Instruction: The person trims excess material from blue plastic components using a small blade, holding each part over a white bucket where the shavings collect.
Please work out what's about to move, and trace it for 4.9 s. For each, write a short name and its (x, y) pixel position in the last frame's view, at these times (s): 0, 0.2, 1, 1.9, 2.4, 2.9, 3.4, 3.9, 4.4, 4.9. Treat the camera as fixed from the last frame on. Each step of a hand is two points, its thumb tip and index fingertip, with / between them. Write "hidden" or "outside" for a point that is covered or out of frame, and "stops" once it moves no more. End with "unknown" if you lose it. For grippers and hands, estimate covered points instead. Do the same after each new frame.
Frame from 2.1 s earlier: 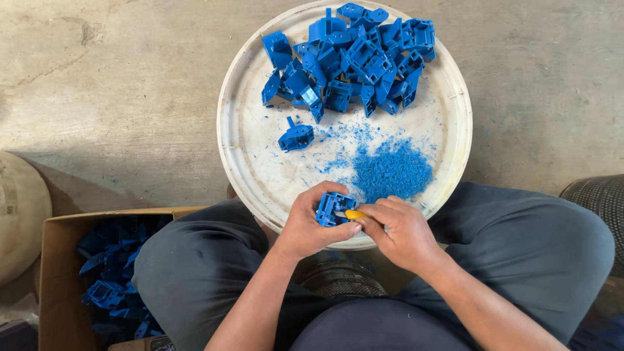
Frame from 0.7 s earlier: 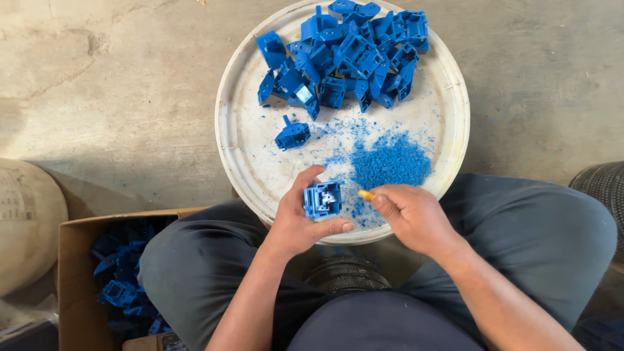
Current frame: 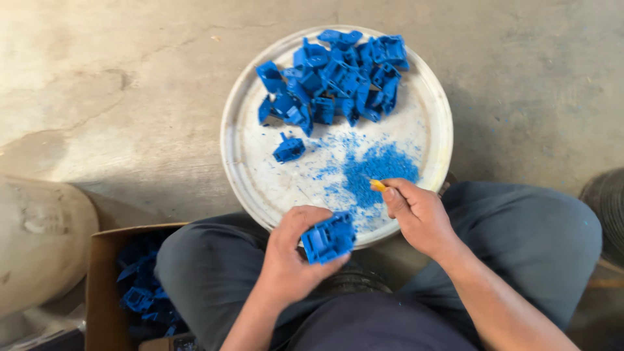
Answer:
blue plastic housing: (329, 238) (333, 263) (301, 312) (313, 257) (332, 222) (328, 220) (303, 223) (315, 223) (308, 216) (306, 216)
yellow utility knife: (379, 186) (380, 185) (414, 229) (399, 266) (380, 206) (375, 199) (365, 198) (351, 207) (348, 226) (349, 204)
left hand: (342, 259)/(327, 218) (359, 285)/(334, 235) outside/(314, 275) (329, 284)/(300, 231) (316, 248)/(308, 221) (317, 242)/(287, 182) (326, 234)/(300, 199) (320, 235)/(311, 208) (316, 226)/(302, 200) (320, 227)/(305, 203)
right hand: (385, 194)/(378, 189) (389, 195)/(381, 182) (408, 235)/(399, 213) (375, 280)/(371, 236) (357, 216)/(360, 203) (360, 203)/(359, 200) (360, 201)/(351, 193) (347, 207)/(353, 200) (348, 226)/(354, 222) (349, 207)/(344, 197)

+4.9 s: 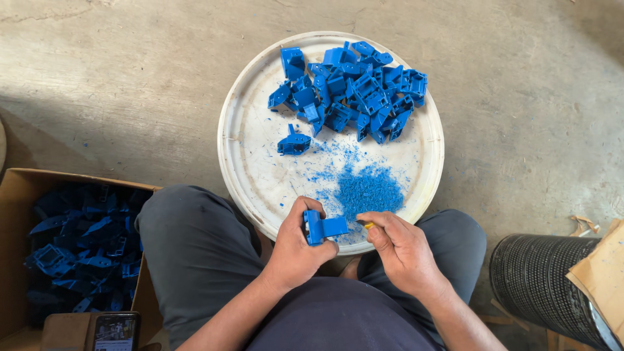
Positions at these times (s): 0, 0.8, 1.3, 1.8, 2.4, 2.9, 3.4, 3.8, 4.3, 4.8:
blue plastic housing: (321, 227) (327, 233) (327, 234) (322, 237) (328, 243) (327, 243) (328, 242) (332, 237) (283, 202) hidden
yellow utility knife: (370, 226) (365, 237) (362, 241) (367, 238) (361, 243) (361, 243) (363, 240) (372, 228) (416, 185) (380, 159)
left hand: (334, 242)/(323, 213) (318, 207)/(323, 218) (322, 207)/(325, 218) (308, 202)/(333, 218) (320, 206)/(340, 226) (319, 206)/(340, 226) (318, 205)/(340, 224) (324, 205)/(343, 217) (254, 185)/(276, 177) (286, 195)/(260, 175)
right hand: (371, 229)/(363, 217) (336, 244)/(361, 238) (336, 245)/(360, 242) (339, 248)/(360, 240) (335, 250)/(360, 246) (334, 249)/(361, 250) (338, 245)/(360, 248) (350, 236)/(356, 219) (387, 181)/(391, 182) (366, 167)/(371, 153)

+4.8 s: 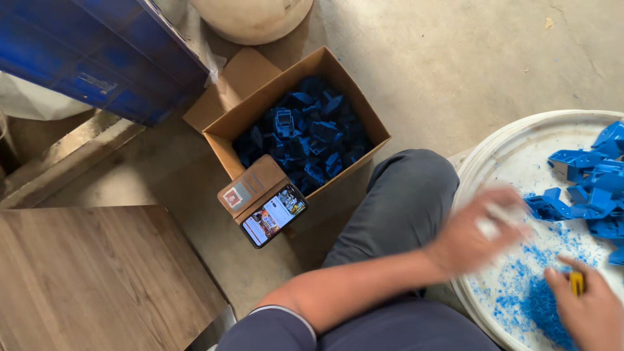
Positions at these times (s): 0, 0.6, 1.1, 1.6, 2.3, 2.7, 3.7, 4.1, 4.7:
yellow utility knife: (577, 283) (577, 243) (547, 331) (533, 344) (567, 328) (585, 333) (535, 321) (527, 319) (521, 321)
blue plastic housing: (547, 207) (549, 228) (571, 288) (589, 297) (609, 340) (550, 283) (534, 301) stops
left hand: (522, 235)/(509, 199) (531, 278)/(513, 251) (547, 291)/(553, 271) (536, 269)/(545, 263) (546, 308)/(553, 302) (516, 256)/(518, 256) (525, 272)/(521, 270) stops
right hand: (553, 275)/(568, 269) (557, 239)/(580, 242) (554, 296)/(548, 299) (559, 328)/(540, 303) (552, 317)/(559, 316) (562, 313)/(569, 311) (479, 316)/(522, 307) (478, 314)/(517, 310) (477, 309)/(519, 321)

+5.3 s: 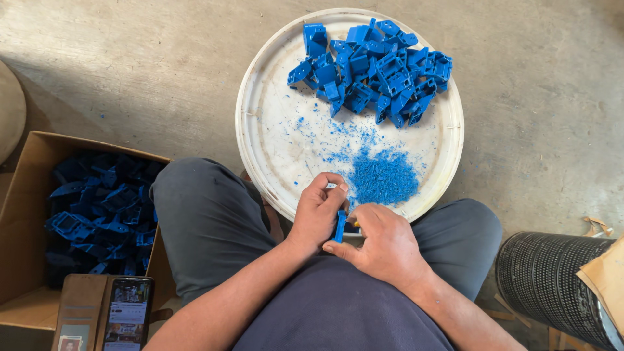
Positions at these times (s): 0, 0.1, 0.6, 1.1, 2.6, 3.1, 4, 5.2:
yellow utility knife: (359, 225) (358, 226) (358, 227) (352, 234) (373, 209) (364, 211) stops
blue plastic housing: (339, 223) (339, 224) (341, 223) (340, 221) (343, 211) (345, 213) (347, 212) (350, 192)
left hand: (345, 188)/(346, 188) (346, 188)/(347, 188) (347, 189)/(348, 189) (344, 186)/(345, 185) (333, 177)/(346, 196) (340, 184)/(339, 202) (344, 184)/(340, 209) (345, 198)/(343, 198)
right hand: (327, 250)/(353, 223) (326, 249)/(355, 224) (326, 247)/(352, 220) (327, 244)/(359, 236) (351, 211)/(362, 209) (334, 241)/(362, 214) (333, 238)/(366, 226) (345, 216)/(366, 221)

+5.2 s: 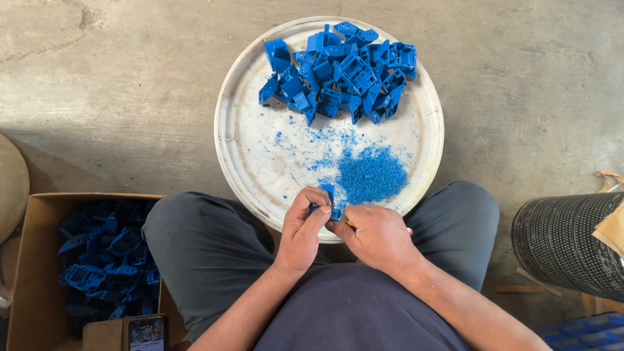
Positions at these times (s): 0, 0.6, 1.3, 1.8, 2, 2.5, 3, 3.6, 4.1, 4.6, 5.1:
yellow utility knife: (350, 223) (335, 231) (338, 232) (353, 229) (353, 229) (352, 226) (351, 223) (348, 226) (345, 225) (345, 231) (352, 233)
blue plastic housing: (331, 203) (321, 227) (324, 227) (325, 227) (325, 228) (328, 227) (322, 223) stops
left hand: (327, 209)/(324, 210) (310, 191)/(317, 210) (317, 192)/(316, 214) (318, 193)/(316, 214) (318, 193)/(317, 215) (320, 193)/(317, 216) (328, 198)/(326, 209) (330, 200)/(332, 214) (326, 197)/(328, 211) (324, 194)/(326, 210) (320, 190)/(323, 206)
right hand: (331, 226)/(353, 227) (340, 228)/(334, 226) (332, 234)/(332, 230) (332, 237)/(333, 228) (332, 238)/(332, 225) (346, 219)/(341, 214) (336, 235)/(341, 215) (322, 252)/(348, 227) (322, 255)/(346, 225) (323, 252)/(344, 230) (322, 249)/(345, 234)

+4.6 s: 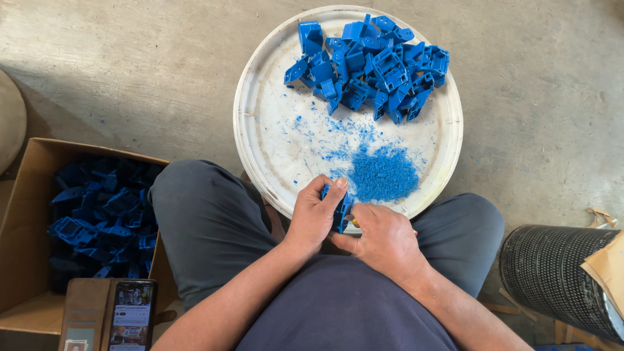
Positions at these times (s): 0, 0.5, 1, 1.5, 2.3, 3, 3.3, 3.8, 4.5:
yellow utility knife: (358, 222) (365, 225) (364, 226) (364, 229) (360, 215) (356, 194) (353, 202) (365, 215) (364, 216)
blue plastic housing: (339, 208) (337, 208) (336, 206) (336, 205) (337, 195) (340, 212) (338, 211) stops
left hand: (343, 182)/(340, 199) (338, 177)/(337, 195) (338, 177)/(337, 195) (334, 175)/(335, 191) (315, 172)/(325, 181) (335, 181)/(337, 190) (334, 181)/(335, 189) (328, 177)/(329, 186) (331, 176)/(331, 185)
right hand: (333, 240)/(356, 221) (332, 237)/(357, 225) (330, 236)/(362, 227) (329, 237)/(359, 231) (337, 214)/(359, 223) (356, 193)/(366, 194) (354, 201)/(364, 203) (342, 231)/(355, 209) (336, 231)/(356, 213)

